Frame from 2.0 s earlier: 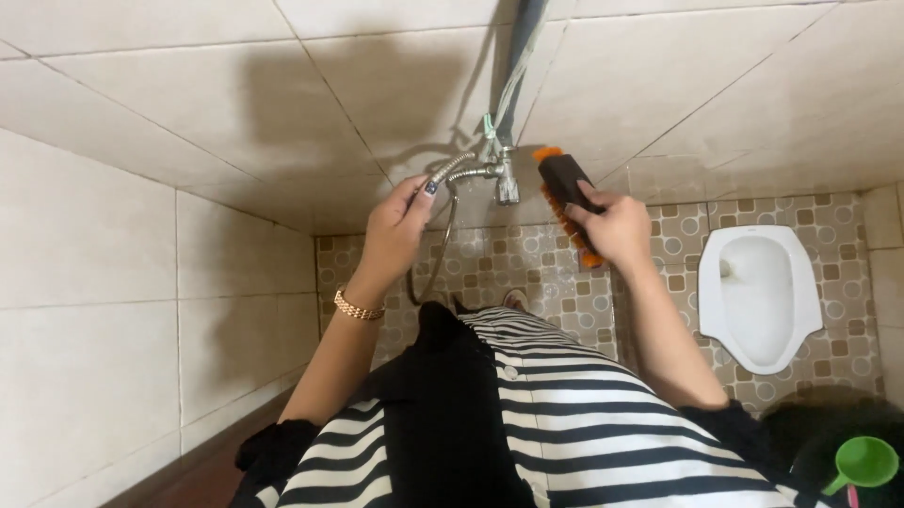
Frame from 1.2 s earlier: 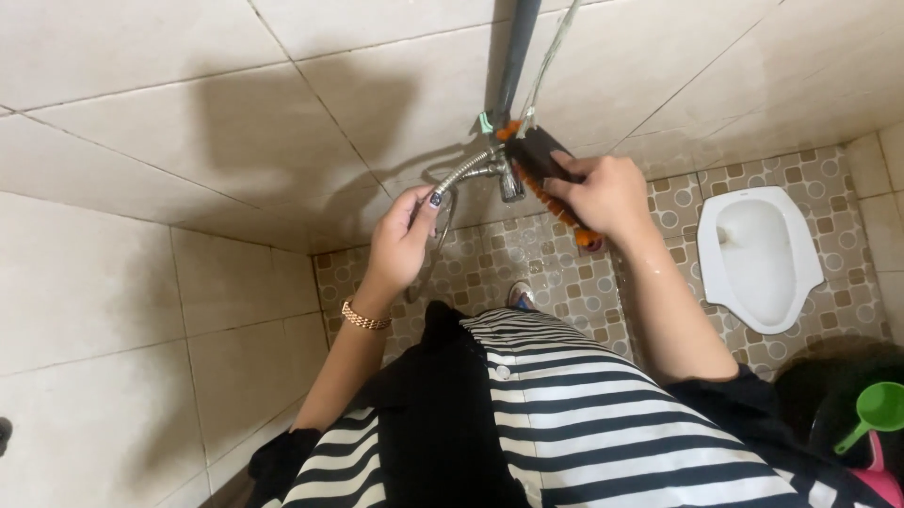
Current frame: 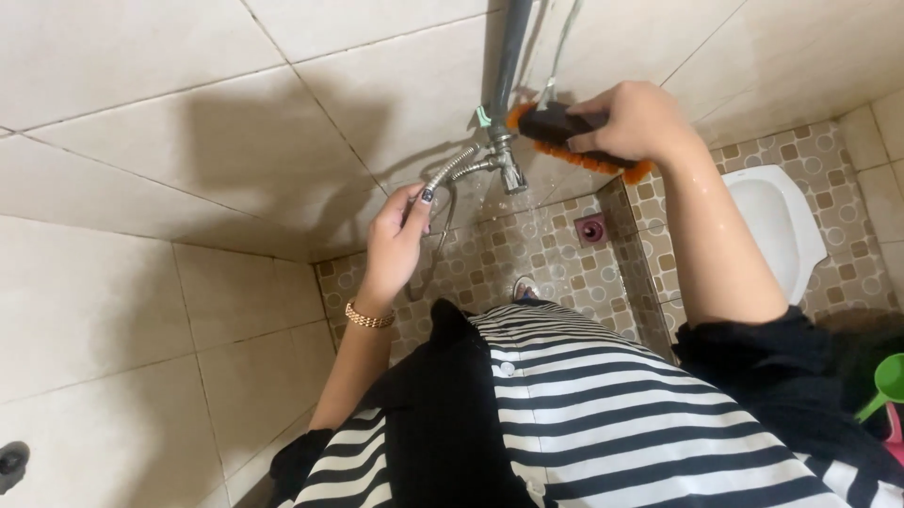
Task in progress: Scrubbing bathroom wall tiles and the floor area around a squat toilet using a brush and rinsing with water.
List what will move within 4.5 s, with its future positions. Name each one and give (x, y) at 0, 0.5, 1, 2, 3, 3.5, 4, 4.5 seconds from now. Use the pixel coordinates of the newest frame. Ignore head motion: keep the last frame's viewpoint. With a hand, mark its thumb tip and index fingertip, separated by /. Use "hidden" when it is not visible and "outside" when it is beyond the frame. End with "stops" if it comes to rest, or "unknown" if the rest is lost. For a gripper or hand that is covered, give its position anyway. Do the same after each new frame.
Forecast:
dark scrub brush with orange bristles: (576, 141) (577, 173) (578, 156) (535, 163) (535, 174) (546, 147) (532, 149) (539, 151)
flexible metal hose: (439, 178) (439, 173) (443, 180) (439, 199) (436, 188) (439, 185) (429, 188) (449, 177)
left hand: (424, 199)/(433, 187) (422, 195)/(431, 189) (429, 195)/(439, 190) (429, 217)/(436, 212) (431, 203)/(434, 201) (425, 198)/(433, 192) (440, 189)/(443, 177) (459, 182)/(463, 171)
right hand: (570, 145)/(569, 115) (592, 183)/(591, 133) (601, 176)/(621, 124) (532, 183)/(554, 133) (537, 195)/(549, 148) (546, 176)/(557, 122) (531, 173)/(539, 117) (538, 177)/(554, 125)

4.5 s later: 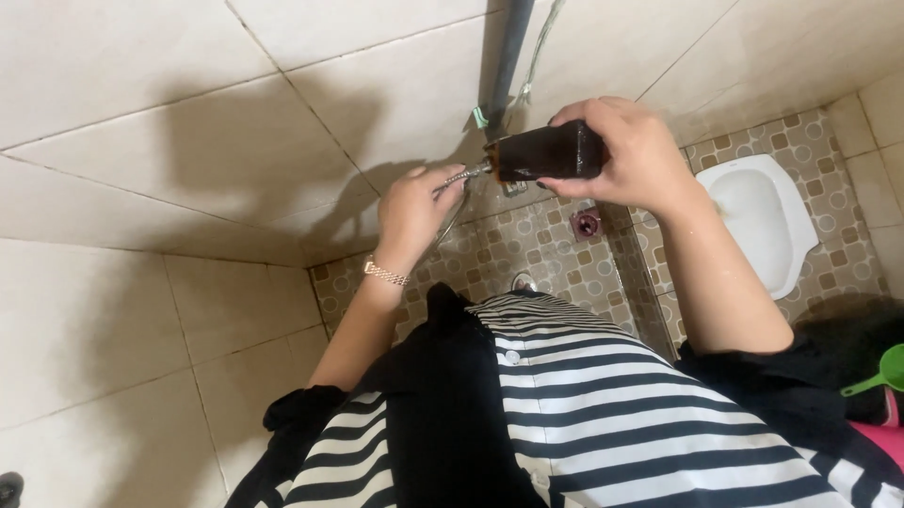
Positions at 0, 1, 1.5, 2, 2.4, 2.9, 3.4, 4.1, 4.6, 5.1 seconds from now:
dark scrub brush with orange bristles: (547, 154) (542, 152) (539, 185) (539, 170) (553, 174) (540, 200) (545, 203) (588, 133) (595, 148) (575, 167)
flexible metal hose: (452, 181) (474, 178) (476, 179) (475, 180) (479, 175) (481, 174) (478, 174) (466, 167) (479, 157) (481, 153)
left hand: (463, 186)/(466, 174) (480, 186)/(482, 178) (479, 184)/(483, 176) (480, 183)/(482, 174) (485, 183)/(487, 175) (480, 186)/(481, 175) (476, 181)/(477, 169) (472, 162)/(473, 152) (490, 153)/(484, 147) (495, 151)/(487, 145)
right hand: (547, 181)/(562, 127) (534, 187)/(548, 142) (530, 210)/(541, 162) (532, 191)/(550, 145) (547, 201)/(562, 158) (527, 223)/(536, 180) (539, 227)/(554, 188) (601, 119)/(640, 104) (613, 132)/(643, 128) (597, 158)/(624, 160)

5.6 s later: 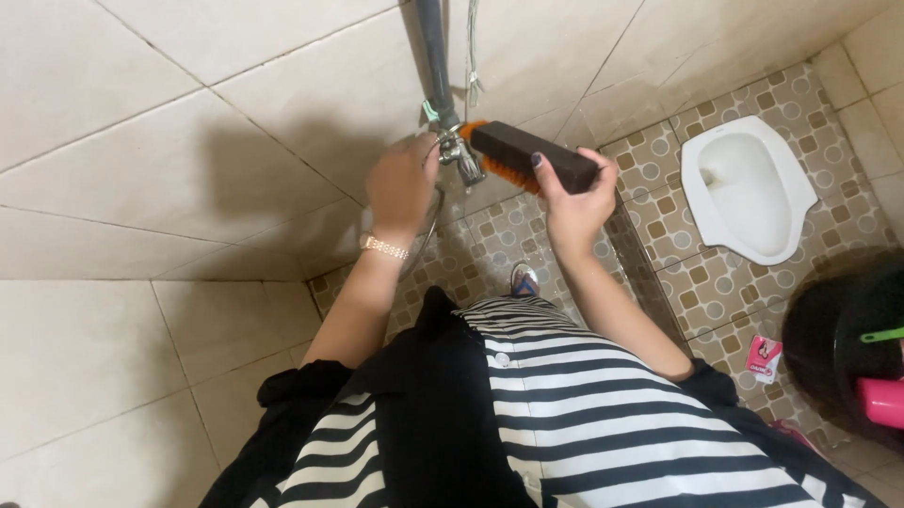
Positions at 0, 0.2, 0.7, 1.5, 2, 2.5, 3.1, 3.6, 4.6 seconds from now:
dark scrub brush with orange bristles: (528, 157) (505, 163) (513, 162) (506, 153) (542, 146) (462, 107) (526, 110) stops
flexible metal hose: (432, 148) (433, 154) (432, 156) (426, 157) (427, 155) (415, 157) (421, 156) (415, 142) (421, 156)
left hand: (442, 147)/(438, 139) (436, 155)/(433, 146) (436, 157)/(437, 146) (435, 158)/(434, 148) (433, 159)/(433, 150) (421, 157)/(418, 146) (427, 156)/(427, 142) (425, 129)/(423, 132) (430, 151)/(428, 143)
right hand: (536, 159)/(584, 150) (513, 173)/(564, 160) (525, 160)/(573, 150) (490, 161)/(543, 137) (549, 138)/(594, 129) (434, 105)/(481, 64) (522, 100)/(567, 79) (520, 119)/(576, 93) (505, 120)/(560, 92)

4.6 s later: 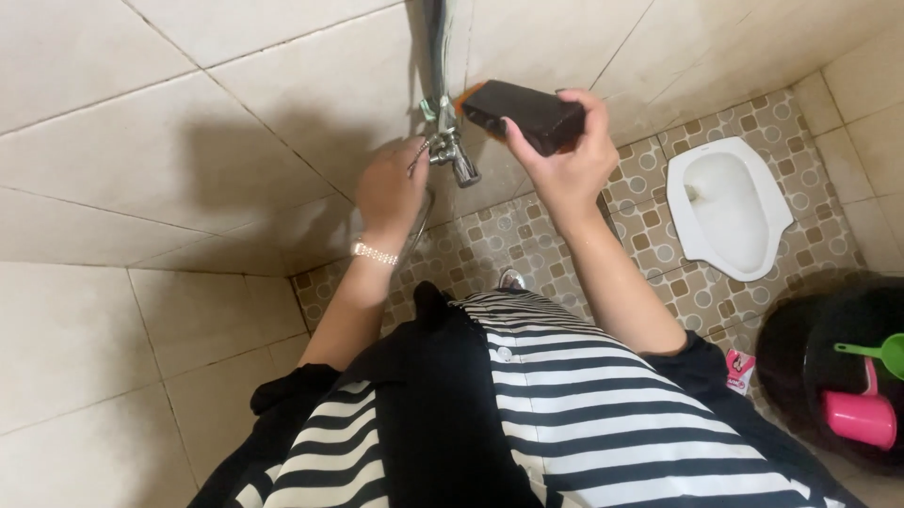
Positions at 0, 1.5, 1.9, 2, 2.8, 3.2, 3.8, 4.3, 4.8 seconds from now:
dark scrub brush with orange bristles: (521, 114) (542, 141) (530, 149) (528, 146) (539, 136) (501, 134) (449, 131) (454, 133) (486, 122)
flexible metal hose: (420, 154) (421, 158) (425, 153) (425, 151) (419, 169) (416, 175) (441, 159) (445, 157) (448, 150)
left hand: (428, 150)/(427, 142) (432, 157)/(429, 147) (429, 151)/(425, 144) (430, 151)/(425, 143) (433, 164)/(430, 155) (425, 176)/(425, 166) (432, 172)/(434, 178) (434, 173)/(437, 183) (441, 170)/(449, 174)
right hand: (507, 121)/(563, 97) (563, 129)/(591, 121) (561, 129)/(580, 127) (559, 128)/(576, 128) (533, 141)/(585, 116) (482, 140)/(525, 107) (435, 134)/(466, 98) (440, 142)/(464, 103) (464, 128)/(494, 88)

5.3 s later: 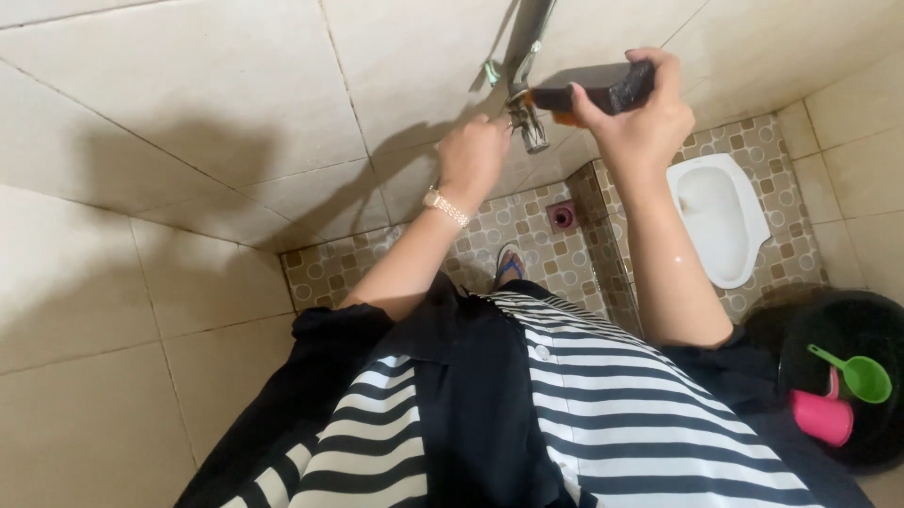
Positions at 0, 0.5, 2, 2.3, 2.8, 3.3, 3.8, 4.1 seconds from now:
dark scrub brush with orange bristles: (590, 92) (603, 113) (509, 169) (512, 154) (620, 117) (548, 102) (597, 76) (584, 85)
flexible metal hose: (506, 124) (502, 127) (453, 143) (444, 153) (457, 147) (465, 148) (464, 145) (468, 136)
left hand: (502, 127)/(505, 136) (506, 128)/(506, 125) (467, 144)/(464, 129) (453, 156)/(451, 147) (468, 149)/(468, 131) (470, 149)/(472, 137) (473, 144)/(474, 130) (477, 136)/(477, 123)
right hand: (575, 87)/(632, 58) (613, 98)/(659, 79) (537, 168)/(523, 187) (549, 154)/(535, 175) (624, 125)/(671, 93) (535, 129)/(572, 83) (580, 89)/(635, 56) (568, 85)/(619, 54)

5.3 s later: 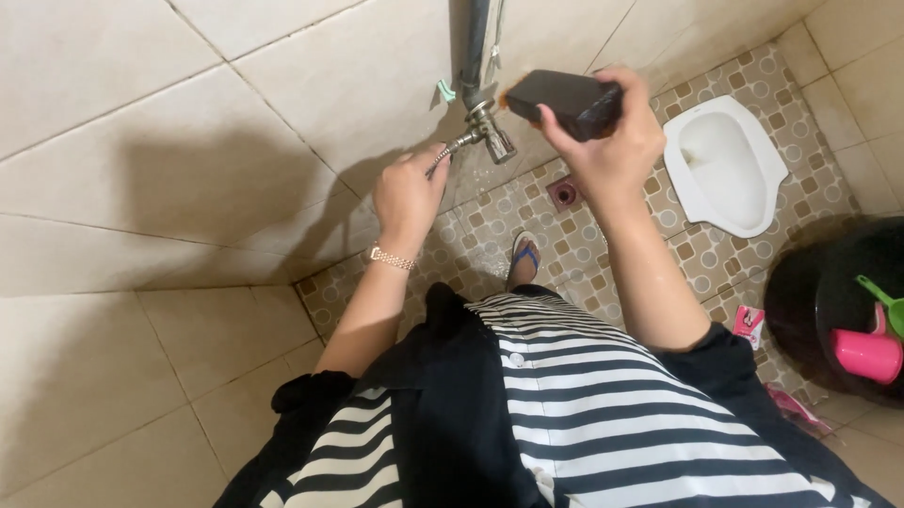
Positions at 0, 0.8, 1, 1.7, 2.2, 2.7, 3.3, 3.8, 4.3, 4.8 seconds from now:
dark scrub brush with orange bristles: (562, 103) (620, 175) (647, 199) (658, 207) (632, 199) (619, 196) (687, 172) (733, 157) (730, 158) (625, 245)
flexible metal hose: (442, 157) (443, 192) (442, 207) (436, 220) (425, 219) (424, 242) (445, 222) (453, 243) (474, 272) (535, 209)
left hand: (447, 160)/(445, 149) (472, 214)/(473, 207) (459, 236)/(465, 230) (437, 256)/(437, 264) (418, 250)/(423, 245) (390, 231)/(389, 217) (424, 290)/(418, 300) (447, 330)/(438, 335) (444, 282)/(434, 284) (507, 182)/(496, 181)
right hand: (546, 108)/(599, 78) (621, 165)/(673, 154) (657, 188)/(700, 185) (675, 201)/(715, 201) (644, 187)/(685, 187) (634, 185)/(676, 180) (705, 160)/(741, 151) (750, 143)/(784, 131) (747, 140)/(780, 128) (621, 253)/(587, 230)

